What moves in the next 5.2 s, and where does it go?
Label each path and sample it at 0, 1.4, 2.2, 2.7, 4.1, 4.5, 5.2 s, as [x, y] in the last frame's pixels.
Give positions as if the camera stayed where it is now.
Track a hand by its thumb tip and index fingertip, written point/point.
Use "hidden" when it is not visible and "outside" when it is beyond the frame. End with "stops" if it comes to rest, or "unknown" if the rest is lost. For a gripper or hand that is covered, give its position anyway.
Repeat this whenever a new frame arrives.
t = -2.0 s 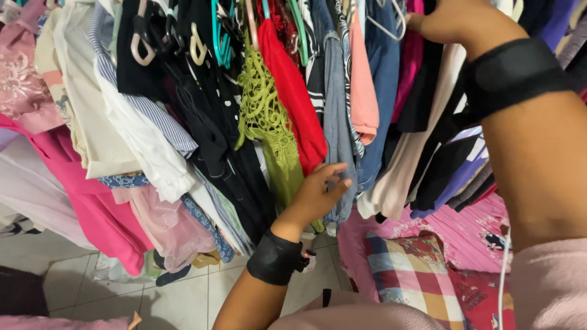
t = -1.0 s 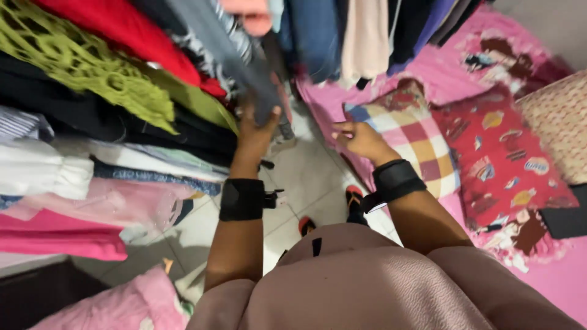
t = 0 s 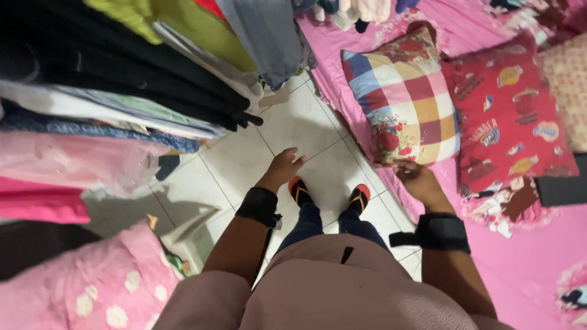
beige plastic storage box with lid: hidden hidden [302, 112] [319, 118] [319, 125] [312, 121] [305, 120]
left hand: [306, 157]/[296, 147] [274, 112]/[274, 110] [323, 145]/[327, 146] [305, 159]/[291, 160] [306, 164]/[305, 165] [297, 169]/[295, 165] [280, 172]/[276, 167]
right hand: [396, 169]/[395, 161] [356, 147]/[352, 146] [352, 151]/[352, 144] [351, 147]/[357, 145] [353, 151]/[358, 153] [344, 152]/[354, 152] [326, 155]/[339, 157]

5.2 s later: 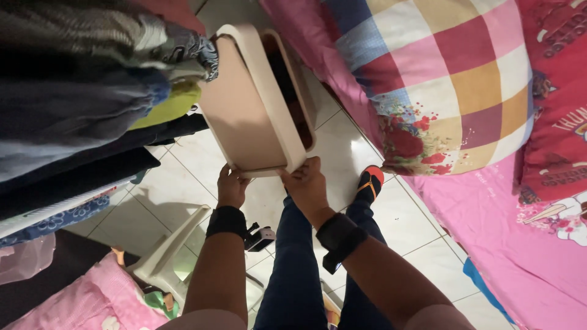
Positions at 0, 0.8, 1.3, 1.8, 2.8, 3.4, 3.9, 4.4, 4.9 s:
beige plastic storage box with lid: [255, 103] [248, 98] [249, 97] [245, 86] [241, 62] [238, 79] [266, 105] [292, 87] [292, 87]
left hand: [241, 172]/[237, 162] [240, 163]/[239, 158] [252, 171]/[246, 166] [249, 139]/[223, 124] [228, 119]/[202, 107] [219, 133]/[216, 126] [209, 137]/[209, 122] [190, 134]/[193, 121] [270, 155]/[265, 145]
right hand: [280, 171]/[300, 166] [305, 145]/[325, 134] [314, 137]/[321, 127] [298, 129]/[300, 95] [300, 124]/[324, 103] [266, 100]/[274, 96] [301, 157]/[312, 142] [349, 187]/[359, 173] [401, 220]/[401, 206]

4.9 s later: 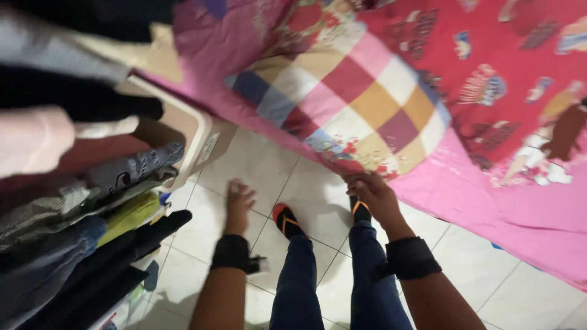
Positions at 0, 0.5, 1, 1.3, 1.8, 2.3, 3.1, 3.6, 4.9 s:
left hand: [241, 186]/[239, 181] [367, 167]/[365, 160] [391, 154]/[391, 140] [436, 134]/[427, 123] [582, 117]/[573, 105] outside outside outside outside
right hand: [359, 184]/[358, 175] [459, 189]/[463, 178] [563, 232]/[560, 224] outside outside outside outside outside outside

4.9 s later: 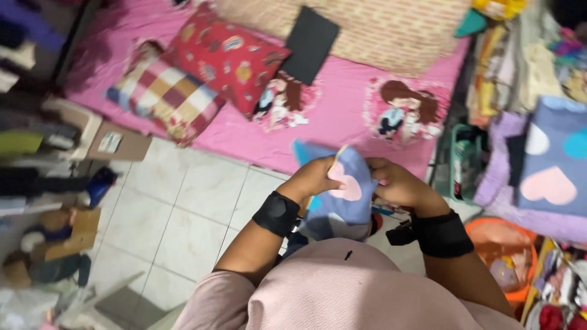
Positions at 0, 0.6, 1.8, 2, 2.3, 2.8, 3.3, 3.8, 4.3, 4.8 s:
blue pillowcase with heart pattern: [339, 191] [287, 141] [256, 142] [252, 131] [249, 110] [250, 89] [250, 115] [230, 99] [221, 93] [214, 107]
left hand: [344, 189]/[348, 160] [265, 174]/[265, 170] [220, 132]/[221, 133] [211, 126]/[208, 129] [186, 128]/[182, 132] [185, 117]/[181, 117] [168, 90]/[177, 105] [182, 85]/[172, 79] [165, 78]/[160, 77] [109, 117]/[98, 121]
right hand: [373, 188]/[362, 186] [286, 143]/[278, 127] [230, 127]/[233, 126] [230, 103]/[235, 101] [245, 54]/[248, 54] [235, 19]/[241, 17] [199, 86]/[197, 80] [189, 81]/[187, 77] [189, 69]/[179, 55] [231, 57]/[235, 36]

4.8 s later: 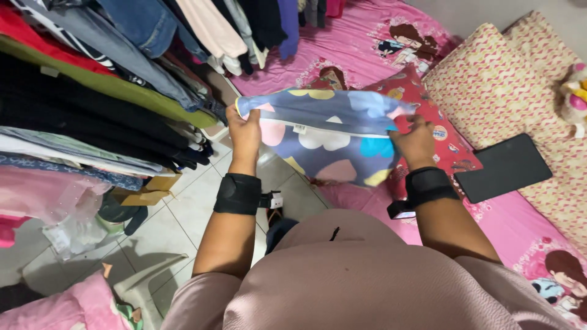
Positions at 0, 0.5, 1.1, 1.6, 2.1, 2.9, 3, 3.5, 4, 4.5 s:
blue pillowcase with heart pattern: [326, 134] [314, 131] [302, 125] [281, 100] [281, 103] [283, 99] [286, 101] [289, 93] [288, 89] [291, 95]
plaid pillow with floral corners: [319, 86] [319, 86] [319, 86] [319, 86] [319, 86] [319, 86] [319, 86] [319, 86] [324, 123] [354, 95]
left hand: [256, 107]/[244, 101] [241, 125]/[236, 111] [236, 124]/[236, 117] [209, 102]/[209, 94] [228, 122]/[226, 121] [251, 127]/[251, 131] [253, 128]/[252, 132] [272, 120]/[271, 125] [263, 112]/[264, 117] [253, 90]/[254, 94]
right hand: [390, 132]/[411, 119] [389, 117]/[390, 111] [367, 124]/[369, 118] [336, 109]/[338, 96] [342, 131]/[350, 125] [347, 162]/[353, 171] [359, 153]/[364, 162] [359, 156]/[357, 160] [339, 141]/[336, 146] [368, 119]/[367, 120]

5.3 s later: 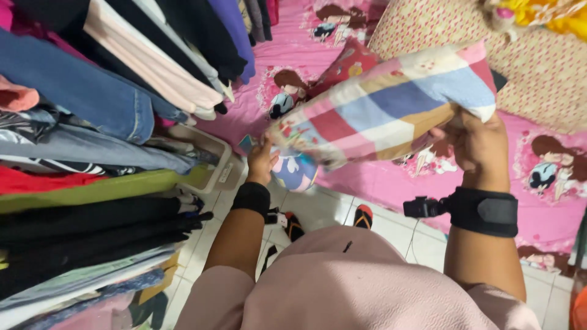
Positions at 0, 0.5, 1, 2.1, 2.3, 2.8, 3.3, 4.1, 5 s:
blue pillowcase with heart pattern: [292, 171] [273, 141] [309, 103] [302, 114] [311, 103] [275, 120] [282, 103] [296, 143] [297, 145]
plaid pillow with floral corners: [385, 105] [359, 137] [354, 161] [371, 145] [354, 146] [338, 155] [349, 135] [355, 148] [369, 140]
left hand: [266, 137]/[269, 137] [307, 132]/[306, 132] [341, 136]/[337, 128] [294, 96]/[292, 88] [308, 97]/[308, 88] [317, 118]/[318, 111] [287, 110]/[283, 106] [285, 131]/[280, 126] [286, 128]/[278, 126]
right hand: [462, 113]/[460, 95] [422, 129]/[428, 113] [348, 150]/[349, 130] [398, 142]/[396, 123] [378, 152]/[370, 133] [349, 146]/[353, 130] [371, 126]/[371, 109] [377, 146]/[378, 137] [412, 120]/[415, 115]

